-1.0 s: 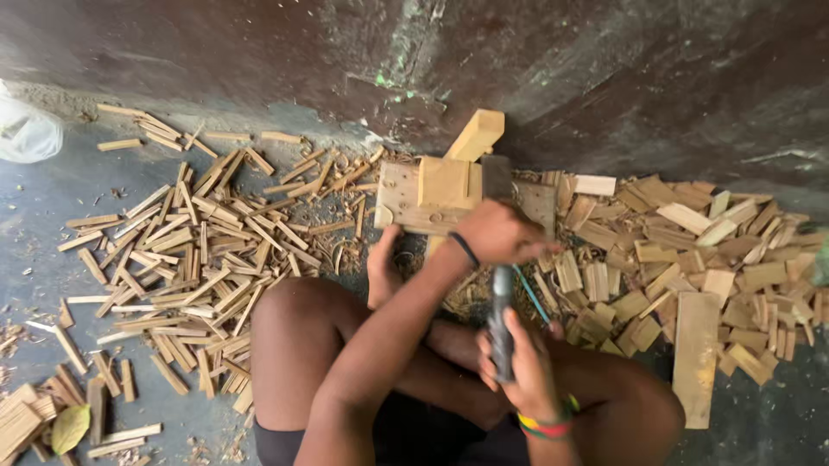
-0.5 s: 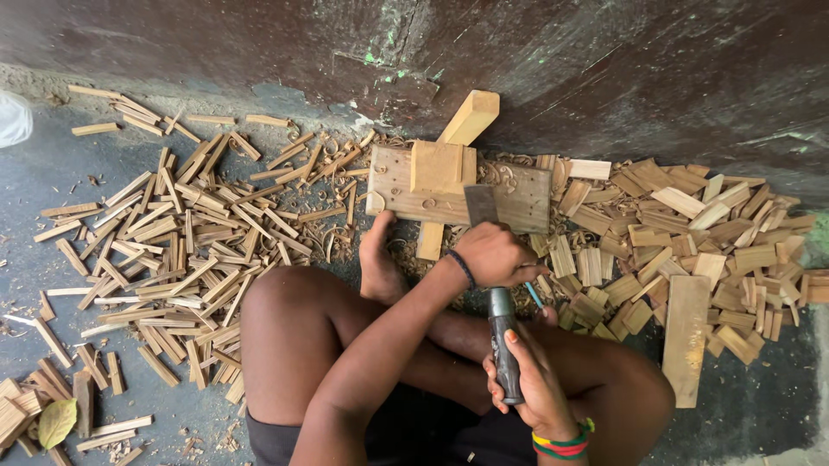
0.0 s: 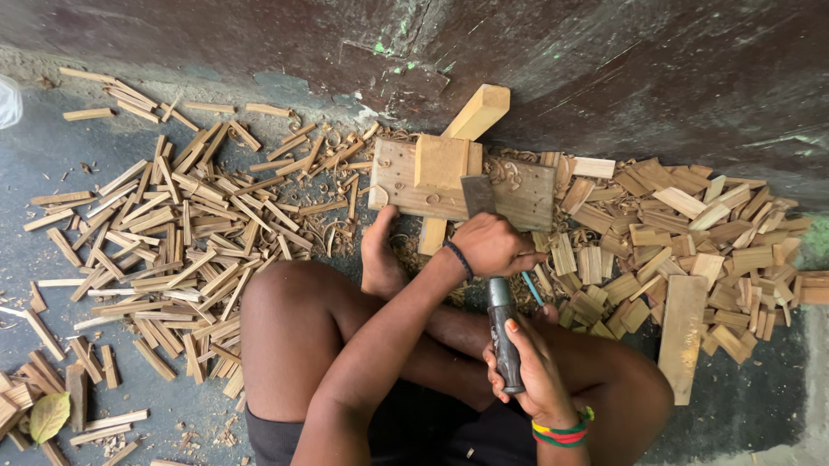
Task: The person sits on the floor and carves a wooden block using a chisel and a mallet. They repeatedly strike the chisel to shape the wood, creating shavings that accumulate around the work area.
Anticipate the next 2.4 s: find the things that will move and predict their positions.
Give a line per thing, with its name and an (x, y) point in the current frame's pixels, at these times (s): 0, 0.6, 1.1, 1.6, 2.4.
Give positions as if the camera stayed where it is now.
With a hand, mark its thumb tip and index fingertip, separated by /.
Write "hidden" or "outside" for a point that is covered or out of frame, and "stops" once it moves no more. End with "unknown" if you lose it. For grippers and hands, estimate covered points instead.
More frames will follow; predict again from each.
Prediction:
wide chisel with dark handle: (497, 287) (491, 285) (481, 268) (484, 251) (489, 284)
left hand: (539, 265)/(528, 256) (537, 257)/(517, 255) (526, 244)/(510, 243) (529, 226)/(513, 224) (532, 258)/(514, 257)
right hand: (513, 323)/(497, 325) (498, 322)/(478, 323) (482, 301)/(474, 312) (488, 279)/(478, 296) (496, 320)/(477, 321)

